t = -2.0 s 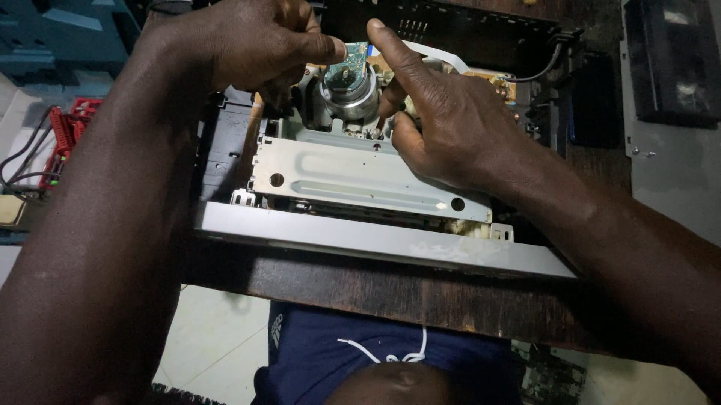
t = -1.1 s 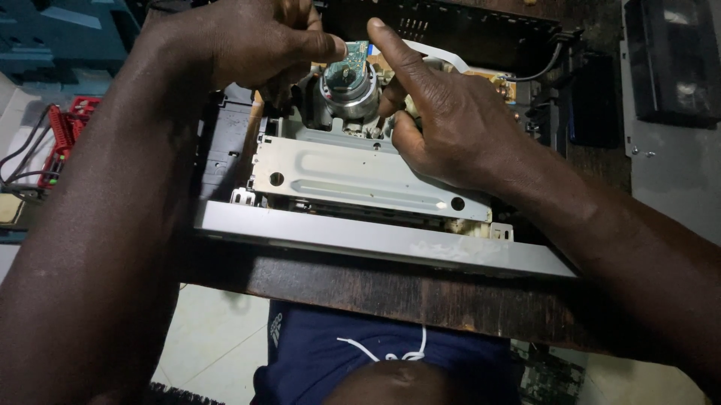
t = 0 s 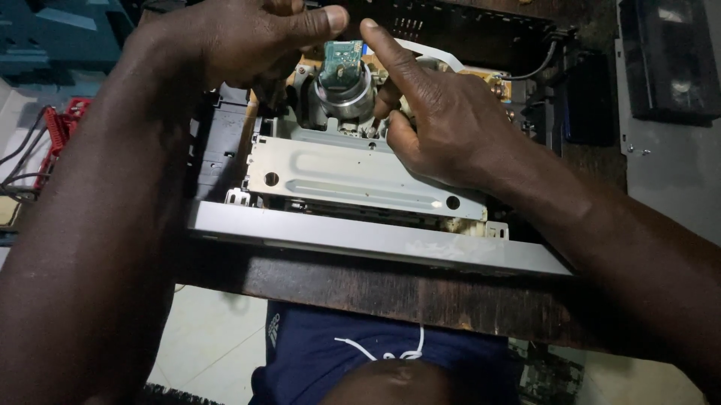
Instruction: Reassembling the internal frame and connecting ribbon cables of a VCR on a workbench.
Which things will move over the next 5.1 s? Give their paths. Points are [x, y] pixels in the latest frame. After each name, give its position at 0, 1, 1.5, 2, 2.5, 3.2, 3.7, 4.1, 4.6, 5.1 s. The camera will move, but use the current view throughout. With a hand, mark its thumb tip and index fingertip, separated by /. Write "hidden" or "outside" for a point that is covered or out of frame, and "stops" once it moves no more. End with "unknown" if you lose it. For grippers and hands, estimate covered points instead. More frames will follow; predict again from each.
left hand: [342, 17]/[304, 64] [346, 19]/[301, 67] [341, 10]/[310, 59] [338, 8]/[336, 33] [338, 12]/[312, 52] [348, 21]/[349, 39] outside/[320, 60] [337, 1]/[321, 47] [346, 54]/[353, 25] [340, 69]/[351, 36]
right hand: [396, 119]/[373, 22] [395, 118]/[374, 22] [394, 121]/[373, 27] [398, 120]/[371, 20] [397, 121]/[372, 22] [396, 118]/[374, 22] [395, 118]/[373, 21] [396, 119]/[373, 21] [389, 118]/[365, 33] [388, 117]/[363, 36]

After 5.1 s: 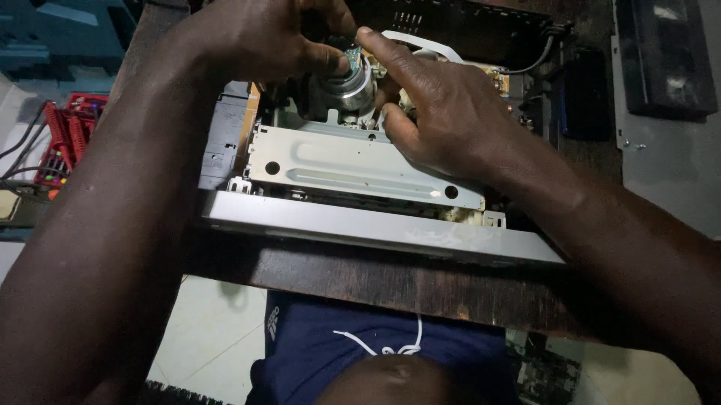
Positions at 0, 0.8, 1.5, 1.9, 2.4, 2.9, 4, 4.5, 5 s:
left hand: [341, 63]/[351, 30] [332, 41]/[348, 33] [323, 37]/[342, 41] [341, 40]/[343, 29] [335, 36]/[341, 32] [331, 39]/[339, 34] [333, 38]/[342, 35] [336, 41]/[342, 37] [338, 41]/[345, 38]
right hand: [388, 111]/[364, 29] [392, 109]/[368, 22] [392, 94]/[382, 11] [445, 53]/[432, 14] [469, 68]/[462, 40] [416, 68]/[421, 70] [407, 80]/[405, 95] stops

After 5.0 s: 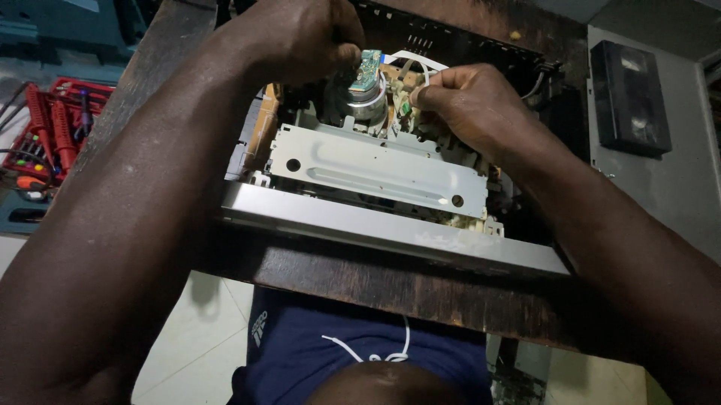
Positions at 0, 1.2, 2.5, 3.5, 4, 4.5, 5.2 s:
left hand: [354, 55]/[360, 53] [353, 52]/[367, 47] [413, 101]/[405, 114] [400, 106]/[406, 113] [398, 96]/[407, 103] [374, 24]/[371, 45] [382, 31]/[382, 46]
right hand: [415, 96]/[416, 112] [422, 88]/[419, 103] [417, 87]/[420, 100] [429, 85]/[419, 105] [427, 89]/[433, 99] [422, 84]/[432, 104] [420, 87]/[430, 108]

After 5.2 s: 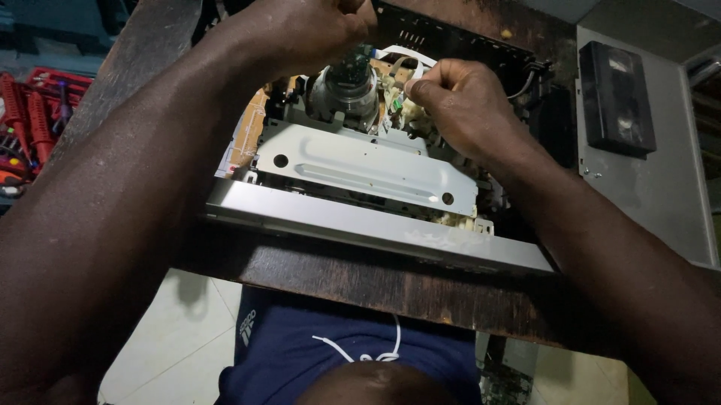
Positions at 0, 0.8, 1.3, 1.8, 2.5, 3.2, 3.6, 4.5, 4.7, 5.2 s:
narrow white ribbon cable: [417, 73] [417, 72] [417, 73] [405, 76] [400, 76] [407, 59] [405, 59] [406, 66] [410, 57] [404, 63]
left hand: [372, 24]/[372, 40] [376, 16]/[372, 38] [380, 21]/[380, 41] [378, 64]/[384, 69] [398, 70]/[404, 60] [398, 65]/[392, 70] [403, 61]/[392, 70] [400, 66]/[395, 78] [406, 53]/[401, 60] [404, 54]/[398, 59]
right hand: [410, 82]/[420, 104] [411, 82]/[419, 102] [409, 83]/[418, 103] [414, 68]/[413, 91] [413, 63]/[413, 85] [405, 79]/[416, 57] [404, 81]/[409, 62] [409, 76]/[415, 18] [409, 72]/[413, 23] [398, 70]/[406, 69]

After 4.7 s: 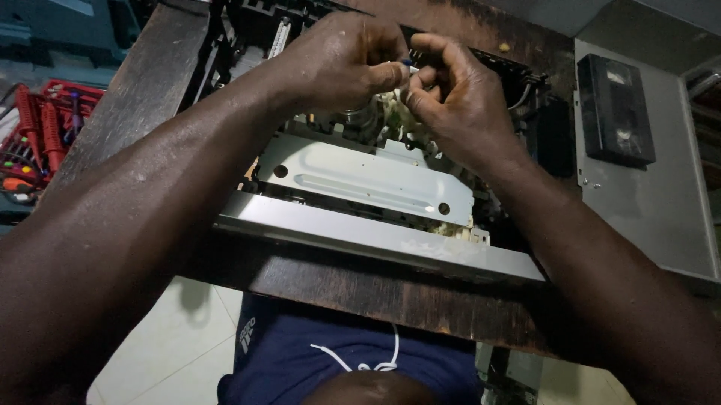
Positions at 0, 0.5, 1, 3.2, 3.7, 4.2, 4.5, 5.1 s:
narrow white ribbon cable: [409, 73] [403, 79] [409, 80] [413, 92] [411, 104] [411, 107] [410, 96] [406, 95]
right hand: [408, 87]/[413, 41] [397, 85]/[405, 84] [411, 80]/[414, 79] [422, 91]/[406, 92] [422, 100]/[401, 102] [424, 102]/[413, 92] [416, 99]/[417, 92] [406, 104]/[416, 93]

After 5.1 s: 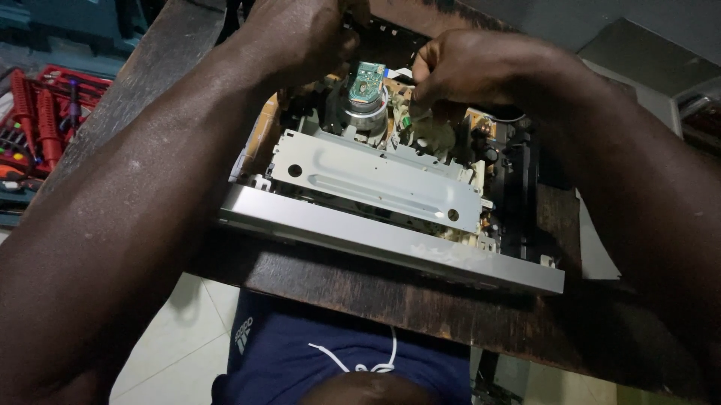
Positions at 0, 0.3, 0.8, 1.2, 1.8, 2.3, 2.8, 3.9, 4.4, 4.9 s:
narrow white ribbon cable: [413, 99] [412, 99] [408, 100] [406, 101] [398, 100] [391, 103] [393, 105] [421, 97] stops
left hand: [348, 41]/[354, 15] [343, 40]/[362, 20] [345, 44]/[358, 20] [345, 40]/[353, 18] [345, 43]/[359, 27] [343, 41]/[355, 25] [341, 42]/[353, 23] [342, 42]/[354, 37] [342, 44]/[354, 42] [358, 53]/[355, 53]
right hand: [414, 107]/[425, 97] [417, 108]/[429, 98] [416, 107]/[426, 98] [413, 106]/[424, 96] [410, 110]/[414, 98] [407, 112]/[410, 99] [413, 107]/[410, 100] [474, 104]/[465, 84] [464, 99]/[450, 91] [398, 62]/[389, 62]

